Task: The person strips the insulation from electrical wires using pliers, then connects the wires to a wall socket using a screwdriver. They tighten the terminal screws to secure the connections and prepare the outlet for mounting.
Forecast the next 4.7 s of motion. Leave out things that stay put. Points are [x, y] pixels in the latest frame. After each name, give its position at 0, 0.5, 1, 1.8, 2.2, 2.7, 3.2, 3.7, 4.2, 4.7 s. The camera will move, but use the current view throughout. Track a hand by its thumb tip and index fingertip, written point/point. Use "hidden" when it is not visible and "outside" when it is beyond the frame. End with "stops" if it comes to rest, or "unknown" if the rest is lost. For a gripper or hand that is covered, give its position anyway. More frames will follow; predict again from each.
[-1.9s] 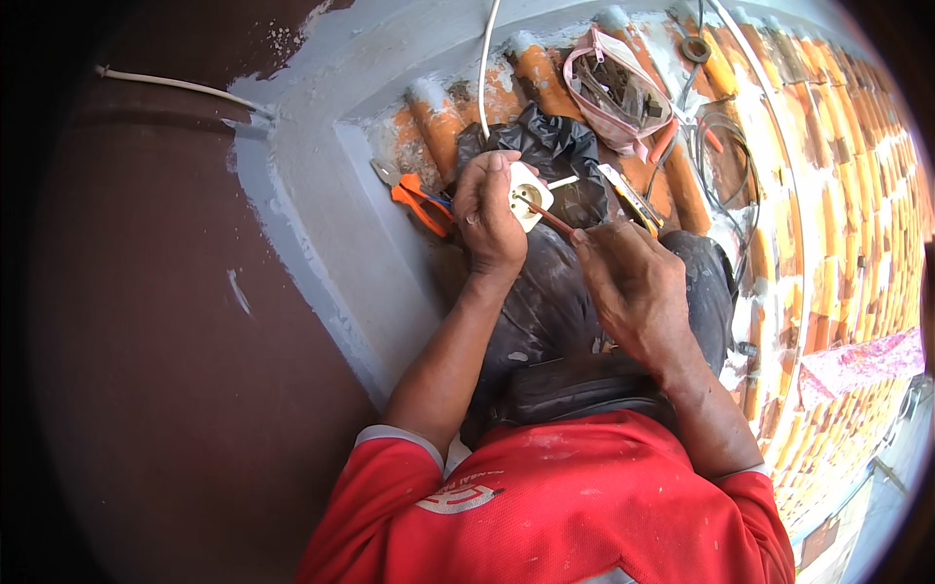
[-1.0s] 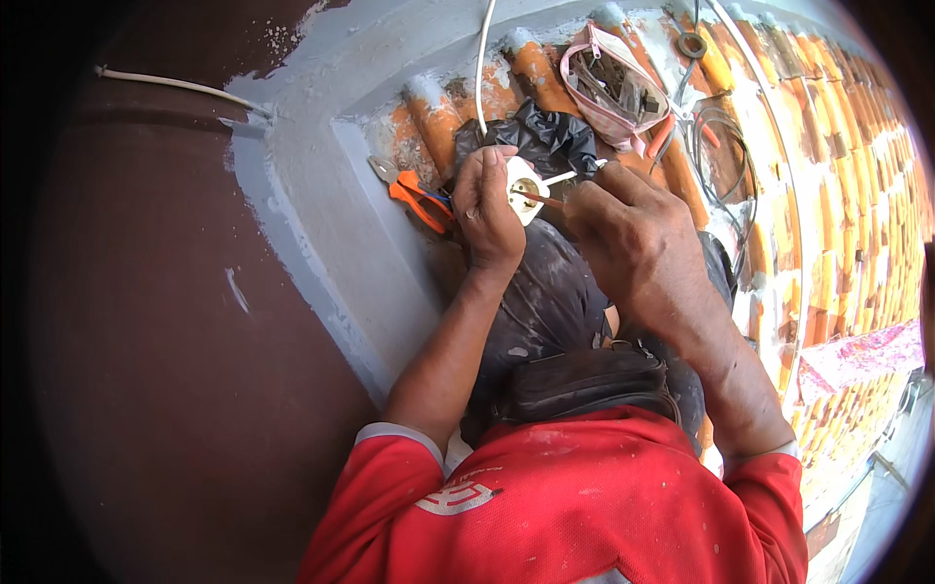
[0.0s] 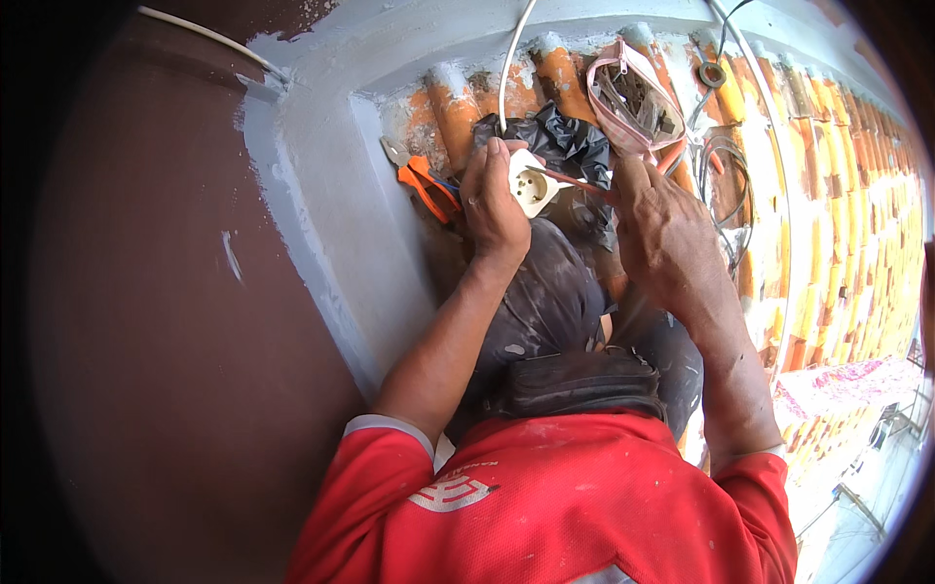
white socket cover: [532, 184] [518, 162] [482, 150] [427, 113] [404, 96] [410, 116] stops
socket base with brass terminals: hidden hidden hidden [418, 176] [389, 194] [383, 202] [394, 196] [419, 211] [435, 230] [408, 225]
red tester screwdriver: [581, 184] [483, 180] [463, 156] [398, 120] [366, 119] [400, 66] outside [461, 57] [465, 173] [473, 156]
short white cable with blue and black wires: [567, 184] [567, 184] [567, 184] [567, 184] [567, 184] [567, 184] [567, 184] [567, 184] [486, 193] [486, 168]
left hand: [486, 144]/[521, 147] [494, 151]/[520, 150] [447, 146]/[478, 135] [353, 166]/[402, 141] [314, 192]/[372, 154] [315, 199]/[366, 164] [334, 180]/[381, 155] [377, 188]/[414, 177] [392, 201]/[435, 193] [379, 200]/[390, 191]
right hand: [618, 199]/[622, 193] [530, 190]/[541, 184] [505, 176]/[495, 154] [451, 153]/[444, 135] [415, 121]/[401, 117] [424, 84]/[430, 85] [458, 17]/[461, 24] [488, 75]/[492, 73] [500, 200]/[505, 186] [510, 178]/[512, 164]

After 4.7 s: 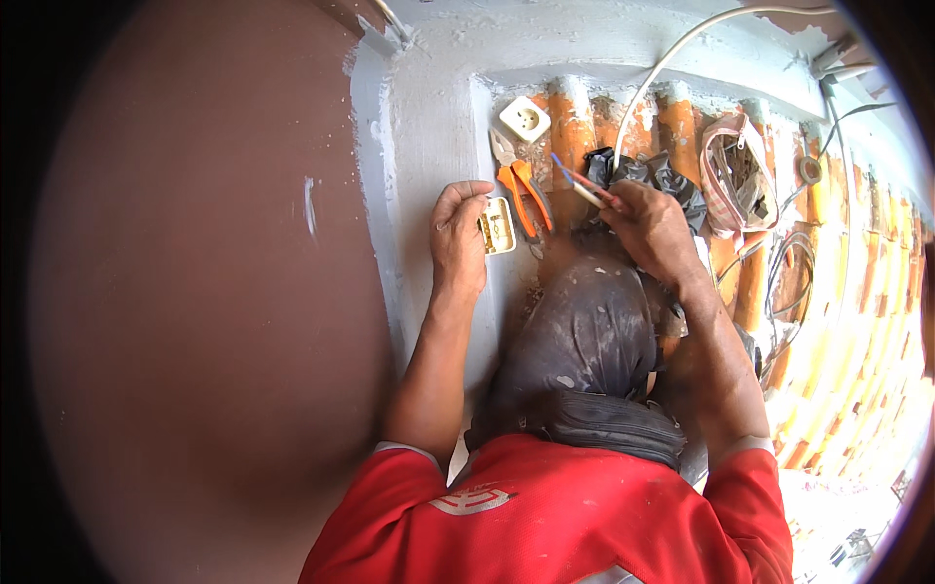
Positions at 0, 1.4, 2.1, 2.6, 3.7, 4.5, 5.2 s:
socket base with brass terminals: [497, 226] hidden hidden hidden [469, 209] stops
red tester screwdriver: [596, 190] [677, 181] [695, 218] stops
orange-handled pliers: [516, 178] [516, 178] [517, 160] [593, 252] [662, 278] [659, 277] [672, 260]
short white cable with blue and black wires: [589, 196] [616, 265] [501, 267] [507, 283] [538, 241] [573, 260] [616, 318]
left hand: [475, 193]/[487, 186] [557, 158]/[566, 159] [457, 176]/[462, 176] [486, 188]/[484, 183] [528, 213]/[525, 201] [550, 227]/[547, 225] [555, 205]/[561, 218]
right hand: [608, 213]/[613, 200] [657, 201]/[659, 197] [520, 204]/[535, 175] [570, 297]/[549, 264] [589, 307]/[580, 296] [606, 289]/[623, 271] [609, 269]/[623, 241]

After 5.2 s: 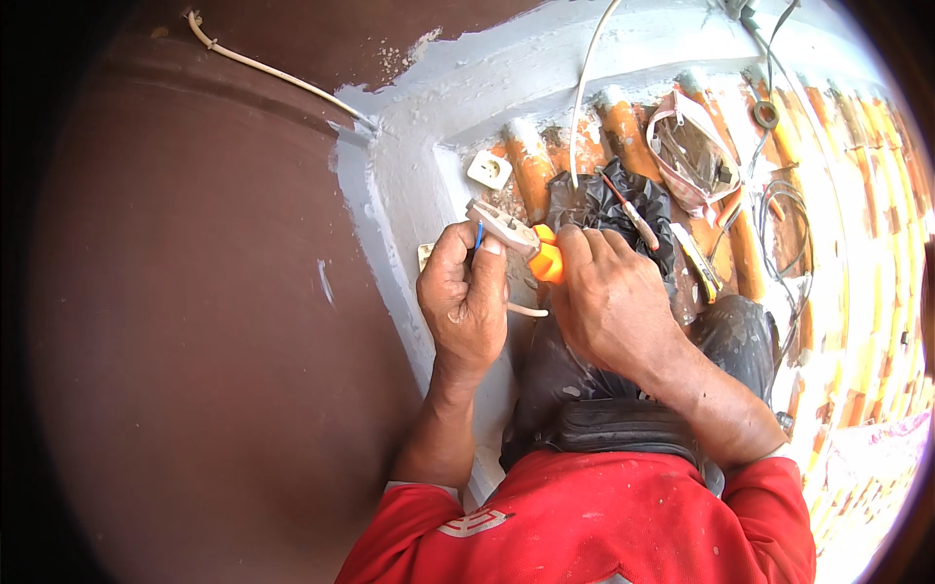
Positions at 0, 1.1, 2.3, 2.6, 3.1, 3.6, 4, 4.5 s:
orange-handled pliers: [536, 250] [545, 258] [556, 252] [554, 254] [590, 220] [601, 161] [610, 166] [587, 228]
short white cable with blue and black wires: [510, 307] [483, 270] [493, 261] [489, 264] [496, 293] [527, 293] [514, 308] [513, 284]
left hand: [494, 239]/[504, 247] [533, 243]/[503, 265] [541, 245]/[523, 263] [538, 237]/[517, 257] [457, 226]/[479, 244] [522, 225]/[519, 224] [533, 229]/[533, 226] [505, 215]/[525, 211]
right hand: [566, 279]/[571, 251] [557, 288]/[573, 269] [580, 292]/[596, 268] [567, 297]/[584, 270] [589, 261]/[589, 248] [550, 227]/[565, 187] [566, 217]/[578, 198] [603, 260]/[620, 241]

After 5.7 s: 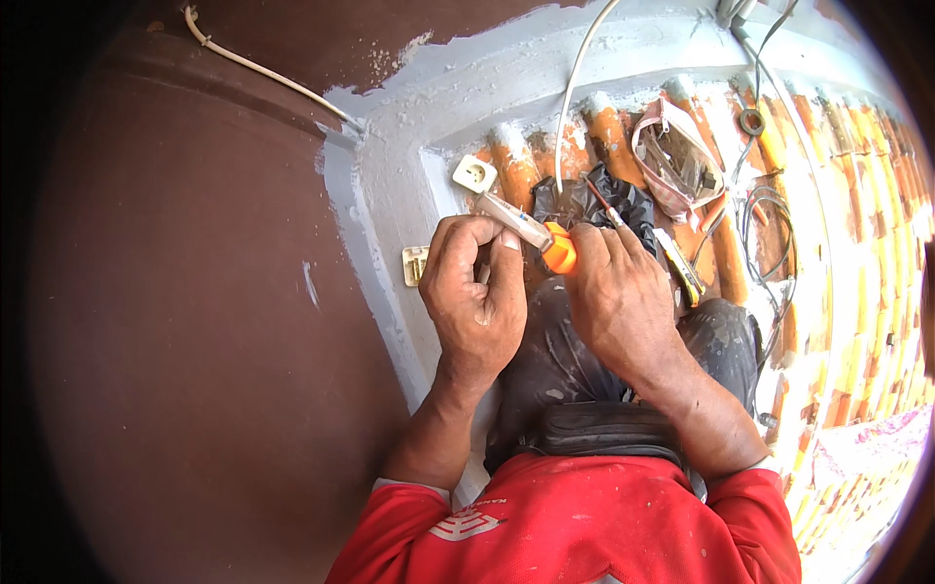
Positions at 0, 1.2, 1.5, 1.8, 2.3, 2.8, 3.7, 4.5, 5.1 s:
orange-handled pliers: [548, 242] [562, 261] [547, 251] [544, 250] [561, 254] [586, 289] [590, 264] [572, 349] [571, 343]
short white cable with blue and black wires: [482, 273] [487, 322] [493, 326] [500, 330] [512, 342] [511, 309] [496, 336] [449, 343] [457, 361]
left hand: [504, 240]/[503, 239] [512, 251]/[519, 262] [504, 243]/[504, 243] [490, 237]/[509, 260] [484, 256]/[491, 288] [472, 243]/[499, 247] [505, 248]/[514, 243] [433, 285]/[435, 283] [437, 276]/[400, 264]
right hand: [581, 268]/[583, 253] [566, 298]/[573, 275] [576, 278]/[582, 261] [573, 270]/[574, 246] [549, 291]/[560, 277] [609, 304]/[614, 288] [600, 296]/[612, 262] [594, 351]/[602, 332] [614, 231]/[631, 231]

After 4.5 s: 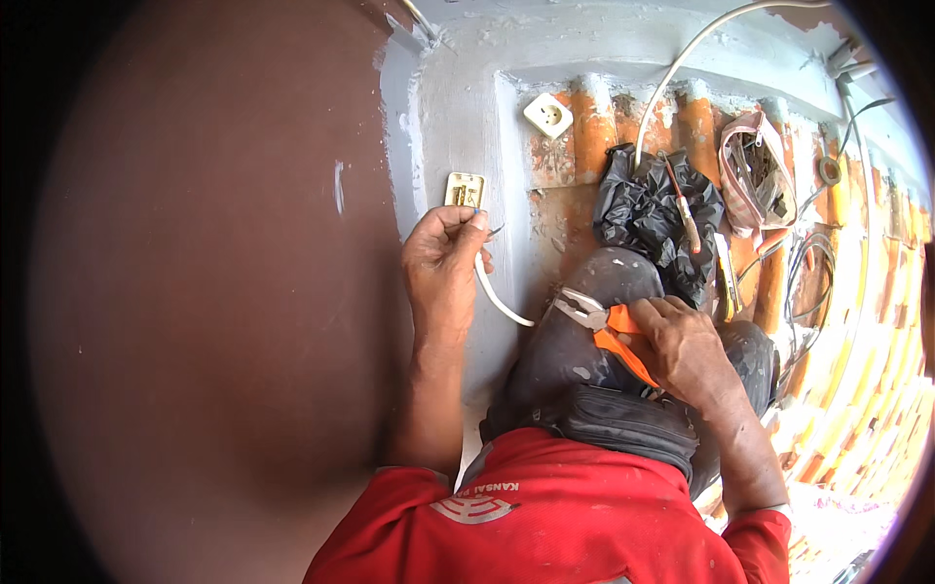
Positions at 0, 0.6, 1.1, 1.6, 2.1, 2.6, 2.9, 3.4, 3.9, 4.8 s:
socket base with brass terminals: [465, 191] [462, 195] [557, 229] [614, 264] [615, 265] [617, 263] [616, 256] [617, 248] [618, 241] [514, 31]
red tester screwdriver: [682, 204] [678, 194] [691, 173] [678, 277] [677, 276] [668, 264] [666, 251] [658, 232] [689, 173] [722, 144]
short white cable with blue and black wires: [486, 286] [476, 304] [514, 237] [583, 261] [586, 261] [590, 253] [588, 239] [553, 268] [556, 266] [660, 140]
left hand: [484, 218]/[486, 216] [477, 208]/[440, 186] [552, 250]/[559, 202] [603, 284]/[625, 246] [606, 283]/[626, 247] [607, 279]/[625, 252] [602, 270]/[622, 252] [607, 254]/[626, 243] [609, 244]/[623, 241] [526, 53]/[512, 2]
right hand: [633, 334]/[646, 316] [678, 218]/[694, 223] [710, 208]/[712, 197] [719, 278]/[709, 267] [714, 280]/[707, 268] [695, 257]/[703, 246] [689, 234]/[699, 226] [685, 212]/[688, 204] [711, 198]/[721, 192] [672, 150]/[659, 150]

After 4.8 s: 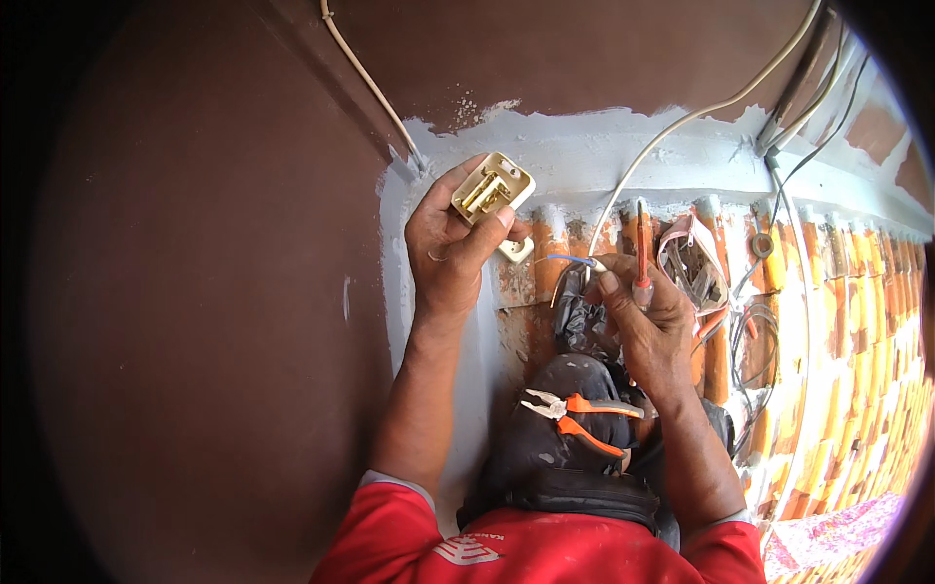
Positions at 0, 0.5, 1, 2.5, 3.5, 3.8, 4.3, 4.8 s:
socket base with brass terminals: [492, 190] [511, 210] [519, 217] [541, 291] [539, 322] [550, 331] [562, 342] [564, 347]
red tester screwdriver: [643, 263] [587, 345] [581, 354] [573, 385] [558, 414] [600, 363] [596, 369] [597, 373]
short white cable with blue and black wires: [598, 267] [589, 272] [591, 274] [586, 345] [589, 382] [612, 374] stops
left hand: [500, 209]/[492, 161] [513, 230]/[512, 180] [522, 241]/[525, 187] [534, 286]/[551, 266] [542, 331]/[537, 297] [553, 337]/[551, 301] [563, 353]/[568, 316] [569, 363]/[570, 324]
right hand: [605, 275]/[597, 274] [608, 309]/[602, 262] [608, 324]/[606, 267] [593, 372]/[587, 336] [585, 407]/[579, 379] [630, 396]/[634, 386] [625, 399]/[623, 388] [632, 406]/[624, 393]

